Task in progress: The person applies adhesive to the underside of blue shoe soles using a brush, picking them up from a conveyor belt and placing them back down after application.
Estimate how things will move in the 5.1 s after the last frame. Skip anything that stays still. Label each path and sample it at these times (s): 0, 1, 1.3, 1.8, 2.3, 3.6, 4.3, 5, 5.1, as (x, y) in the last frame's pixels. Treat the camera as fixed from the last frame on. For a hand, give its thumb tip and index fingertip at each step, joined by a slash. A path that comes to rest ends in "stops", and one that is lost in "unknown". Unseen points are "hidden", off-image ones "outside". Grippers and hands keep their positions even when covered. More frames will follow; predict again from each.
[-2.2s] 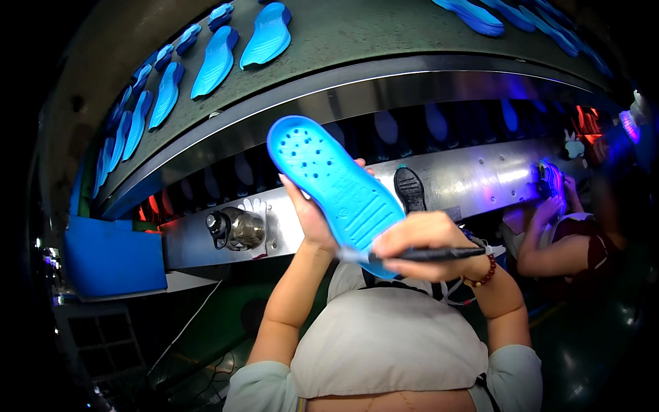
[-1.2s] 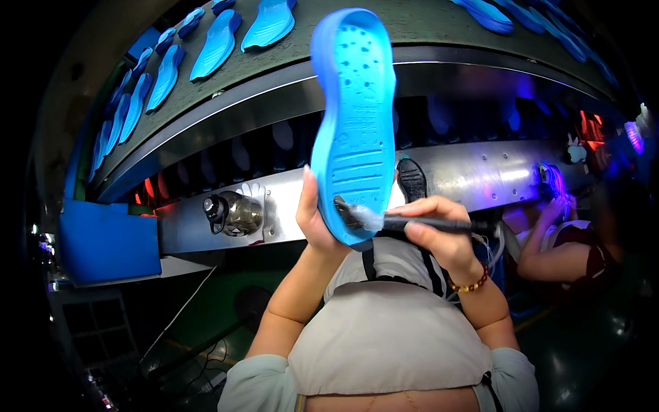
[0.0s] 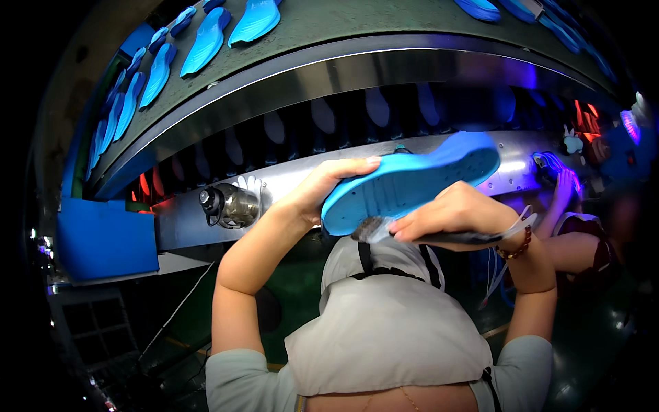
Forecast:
blue shoe sole: (410, 183) (398, 158) (391, 157) (392, 167) (406, 27) outside stops
black glue brush with tube: (427, 236) (421, 201) (427, 197) (423, 164) (483, 189) (466, 201) (470, 205) (478, 210) (479, 211)
white power bank: hidden hidden hidden hidden (539, 11) (539, 11) outside outside outside
left hand: (375, 158)/(392, 169) (351, 155)/(390, 159) (352, 157)/(383, 157) (362, 160)/(385, 163) (349, 32)/(401, 35) (540, 41)/(536, 22) (536, 27)/outside (520, 10)/outside (521, 12)/outside
right hand: (423, 243)/(408, 240) (414, 202)/(409, 194) (415, 196)/(414, 189) (406, 160)/(412, 151) (497, 187)/(479, 181) (451, 198)/(447, 189) (458, 201)/(454, 194) (465, 206)/(461, 198) (466, 208)/(462, 200)

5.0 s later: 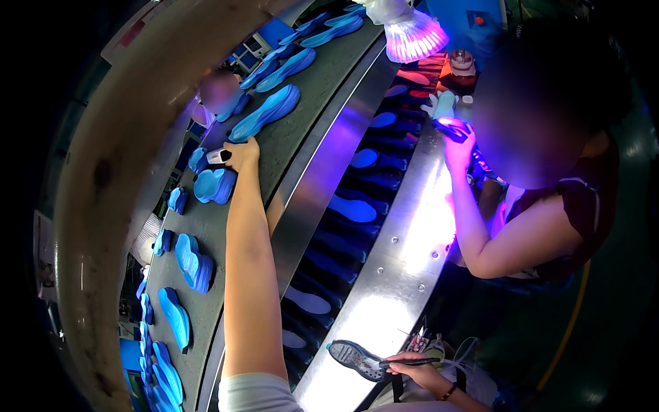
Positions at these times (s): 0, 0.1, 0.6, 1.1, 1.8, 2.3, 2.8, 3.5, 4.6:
black glue brush with tube: (402, 363) (404, 363) (391, 368) (373, 362) (359, 342) (368, 353) stops
white power bank: (218, 157) (219, 150) (236, 165) (278, 391) outside outside outside (373, 409) (384, 403)
blue chair with wooden seat: hidden hidden hidden hidden hidden hidden hidden (503, 403) (490, 397)
left hand: (250, 137)/(221, 144) (249, 141)/(224, 138) (229, 171)/(213, 157) (266, 396)/(228, 360) outside outside (308, 401)/(338, 394) (397, 406)/(361, 376) (362, 375)/(396, 365)
right hand: (392, 365)/(386, 359) (394, 366)/(387, 361) (378, 369)/(372, 363) (391, 343)/(387, 342) (384, 325)/(374, 329) (376, 345)/(368, 350) (415, 389)/(408, 389) (500, 398)/(501, 396) (492, 393)/(495, 394)

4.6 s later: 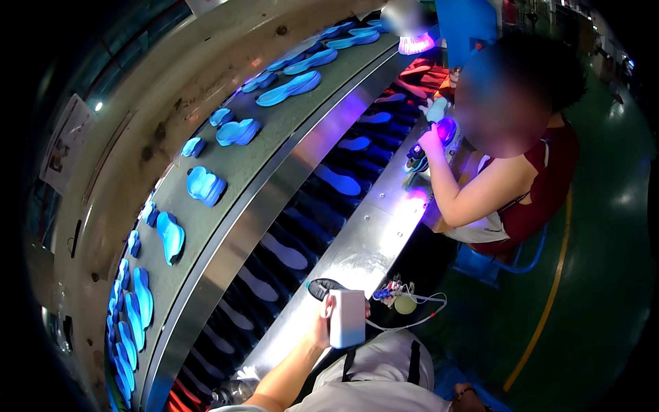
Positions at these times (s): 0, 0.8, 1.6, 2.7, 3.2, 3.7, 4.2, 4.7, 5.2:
white power bank: (347, 318) (371, 368) (349, 404) outside (419, 390) (421, 394) (429, 408) hidden hidden
blue chair with wooden seat: (453, 389) outside stops
left hand: (329, 295)/(361, 296) (383, 368)/(391, 359) (354, 402)/(365, 404) outside (427, 389)/(425, 391) (425, 390)/(428, 388) (437, 403)/(440, 408) (447, 399)/(448, 406) (446, 393)/(448, 398)
right hand: (455, 385)/(458, 389) (382, 354)/(387, 340) (360, 399)/(365, 391) outside outside outside unknown

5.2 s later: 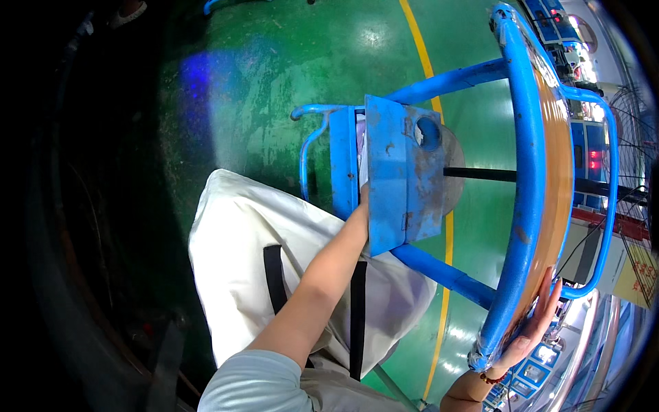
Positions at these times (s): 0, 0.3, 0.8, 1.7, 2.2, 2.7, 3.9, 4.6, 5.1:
blue chair with wooden seat: (544, 191) (544, 191) (544, 191) (557, 188) (593, 48) hidden hidden hidden hidden
blue metal compartment lid: (388, 173) (380, 175) (409, 179) (409, 179) hidden hidden hidden hidden hidden
left hand: (384, 173)/(396, 179) (360, 171)/(358, 173) (354, 289)/(342, 261) (89, 373)/(106, 359) unknown
right hand: (526, 337)/(562, 280) (528, 341)/(567, 282) (479, 312)/(512, 271) (390, 302)/(392, 250) unknown

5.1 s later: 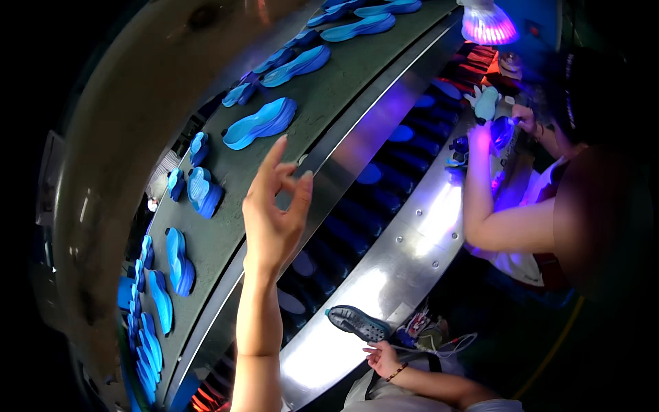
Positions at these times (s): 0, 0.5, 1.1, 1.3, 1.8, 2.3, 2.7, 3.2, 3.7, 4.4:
black glue brush with tube: (358, 332) (367, 332) (367, 325) (365, 328) (365, 325) (364, 323) (358, 330) (334, 313) (353, 292) (356, 329)
left hand: (305, 184)/(285, 145) (300, 146)/(288, 101) (337, 332)/(334, 336) (328, 317)/(331, 299) (384, 322)/(364, 255) (406, 345)/(430, 308) (334, 378)/(314, 355) (304, 409)/(288, 394) (256, 403)/(246, 395) (167, 355)/(152, 359)
right hand: (377, 343)/(367, 345) (388, 346)/(380, 351) (386, 340)/(381, 345) (386, 340)/(380, 345) (385, 336)/(378, 342) (392, 331)/(378, 335) (391, 322)/(385, 320) (350, 292)/(353, 283) (354, 283)/(356, 281) (368, 313)/(368, 308)

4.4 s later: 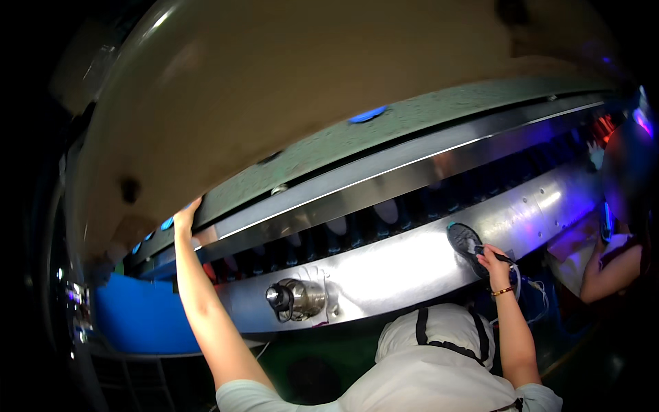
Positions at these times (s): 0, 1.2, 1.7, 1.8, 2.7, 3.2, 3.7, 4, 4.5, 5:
black glue brush with tube: (490, 253) (472, 264) (472, 258) (473, 260) (486, 255) (502, 240) (491, 238) (506, 273) (487, 264) (464, 220)
blue shoe sole: hidden (297, 82) (345, 57) (347, 56) (378, 138) (418, 248) (427, 254) (415, 259) (445, 265) (431, 266)
blue shoe sole: hidden (308, 97) (360, 68) (360, 66) (468, 49) stops
left hand: (201, 199)/(170, 198) (315, 94)/(324, 57) (349, 85)/(359, 49) (355, 80)/(366, 50) (375, 190)/(378, 180) (405, 261)/(429, 245) (392, 243)/(436, 238) (388, 241)/(426, 246) (411, 242)/(455, 252) (393, 251)/(444, 245)
right hand: (486, 248)/(483, 245) (467, 258)/(461, 255) (467, 254)/(460, 252) (468, 255)/(460, 253) (473, 252)/(472, 245) (503, 241)/(498, 234) (493, 238)/(486, 230) (510, 277)/(508, 268) (486, 266)/(483, 255) (458, 220)/(454, 212)

